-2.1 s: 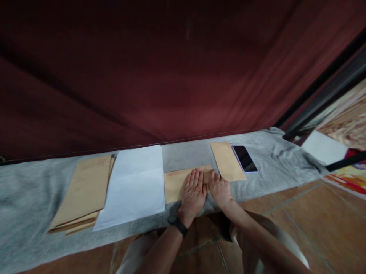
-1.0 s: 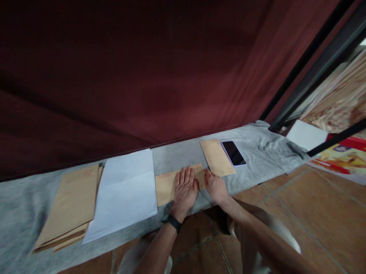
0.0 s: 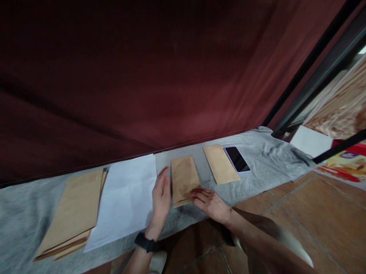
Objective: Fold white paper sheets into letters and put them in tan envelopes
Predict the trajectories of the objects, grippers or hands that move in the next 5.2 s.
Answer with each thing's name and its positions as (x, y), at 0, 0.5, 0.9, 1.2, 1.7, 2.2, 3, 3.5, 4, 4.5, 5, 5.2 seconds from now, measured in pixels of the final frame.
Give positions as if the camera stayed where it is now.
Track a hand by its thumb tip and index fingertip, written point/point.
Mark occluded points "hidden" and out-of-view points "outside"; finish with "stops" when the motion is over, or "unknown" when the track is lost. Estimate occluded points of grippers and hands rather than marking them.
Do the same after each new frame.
left hand: (168, 179)/(168, 170) (192, 197)/(193, 183) (191, 198)/(190, 184) (195, 200)/(193, 185) (196, 200)/(194, 186) (194, 201)/(194, 189) (188, 196)/(184, 183) (184, 193)/(181, 180) (181, 192)/(176, 180) (179, 193)/(176, 180) (187, 189)/(186, 174) (194, 179)/(193, 167)
right hand: (196, 202)/(189, 202) (200, 202)/(194, 199) (193, 193)/(189, 182) (189, 179)/(187, 169) (185, 168)/(182, 160) (180, 183)/(176, 175) (183, 178)/(180, 170) (191, 202)/(188, 188) (198, 199)/(196, 185) (189, 215)/(184, 196) (183, 225)/(182, 203) (181, 228)/(182, 201)

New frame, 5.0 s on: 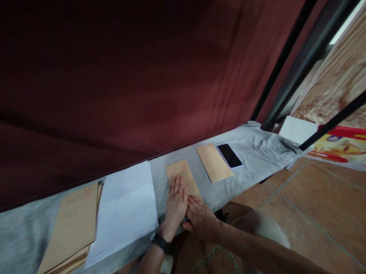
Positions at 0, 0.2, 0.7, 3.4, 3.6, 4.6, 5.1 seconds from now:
left hand: (184, 191)/(181, 177) (190, 180)/(188, 169) (189, 179)/(189, 169) (180, 197)/(169, 186) unknown
right hand: (182, 227)/(180, 206) (181, 230)/(180, 204) (181, 230)/(180, 203) (194, 205)/(188, 196) (192, 218)/(187, 201) (195, 221)/(189, 201) (201, 195)/(197, 199)

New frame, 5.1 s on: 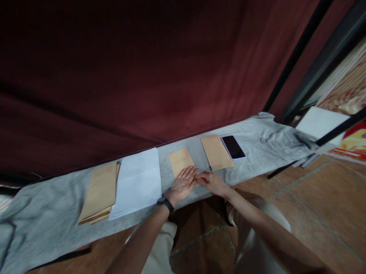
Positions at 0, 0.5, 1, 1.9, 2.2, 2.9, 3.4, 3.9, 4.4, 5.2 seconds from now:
tan paper envelope: (184, 168) (184, 168) (184, 168) (184, 168) (182, 167) (182, 152) (194, 157) (197, 160) (189, 151) (173, 152)
left hand: (196, 182)/(198, 171) (201, 198)/(202, 183) (199, 192)/(201, 183) (194, 186)/(199, 179) (196, 184)/(198, 176) (182, 163)/(182, 162) (188, 174)/(189, 172) (190, 176)/(192, 176) (185, 167)/(185, 164) (174, 156)/(177, 153)
right hand: (200, 180)/(196, 183) (204, 175)/(202, 176) (204, 176)/(204, 183) (198, 178)/(200, 177) (193, 181)/(197, 179) (192, 164)/(194, 163) (198, 152)/(196, 153) (207, 141)/(205, 145) (201, 146)/(200, 146) (191, 163)/(185, 157)

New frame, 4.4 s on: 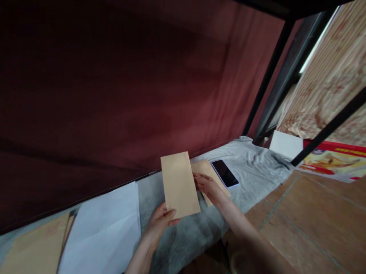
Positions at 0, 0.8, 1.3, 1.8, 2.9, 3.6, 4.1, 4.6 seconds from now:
tan paper envelope: (180, 185) (160, 188) (158, 181) (165, 180) (147, 177) (168, 183) (175, 205) (174, 205)
left hand: (178, 210)/(177, 203) (164, 197)/(165, 190) (168, 203)/(165, 192) (174, 206)/(167, 197) (154, 203)/(147, 197) (168, 213)/(164, 206) (177, 231)/(171, 233) (168, 234)/(165, 233)
right hand: (196, 178)/(193, 178) (184, 203)/(176, 194) (182, 198)/(182, 184) (181, 199)/(184, 199) (152, 267)/(148, 264) (186, 195)/(187, 199) (194, 204)/(192, 207) (179, 234)/(173, 214)

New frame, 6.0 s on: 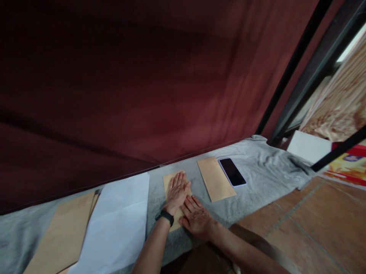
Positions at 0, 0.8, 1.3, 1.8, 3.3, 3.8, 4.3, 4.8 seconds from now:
left hand: (188, 185)/(185, 175) (181, 214)/(176, 200) (177, 241)/(176, 222) (176, 218)/(168, 210) (175, 211)/(173, 208) (177, 222)/(174, 216) (175, 225)/(173, 218) (176, 224)/(170, 219)
right hand: (179, 220)/(179, 204) (181, 220)/(178, 204) (191, 213)/(187, 199) (188, 213)/(186, 200) (193, 210)/(193, 205) (201, 208)/(199, 207) (194, 217)/(190, 220) (191, 220)/(188, 220)

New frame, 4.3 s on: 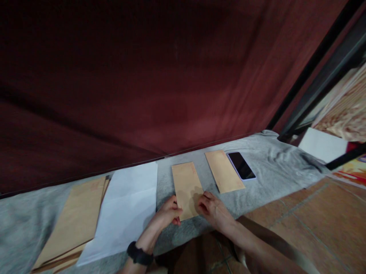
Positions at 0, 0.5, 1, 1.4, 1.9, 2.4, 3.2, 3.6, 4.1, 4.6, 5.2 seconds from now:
left hand: (185, 212)/(182, 206) (185, 211)/(180, 206) (189, 190)/(192, 182) (193, 173)/(192, 165) (198, 180)/(198, 169) (203, 196)/(203, 181) (215, 228)/(213, 202) (220, 243)/(215, 212) (221, 245)/(215, 212) (215, 244)/(214, 213) (214, 235)/(213, 209)
right hand: (202, 206)/(199, 209) (200, 208)/(197, 208) (201, 207)/(198, 210) (204, 209)/(203, 211) (204, 209)/(203, 211) (208, 205)/(204, 208) (212, 201)/(210, 206) (209, 192)/(208, 196) (205, 195)/(206, 198) (204, 194)/(207, 203) (207, 193)/(206, 195)

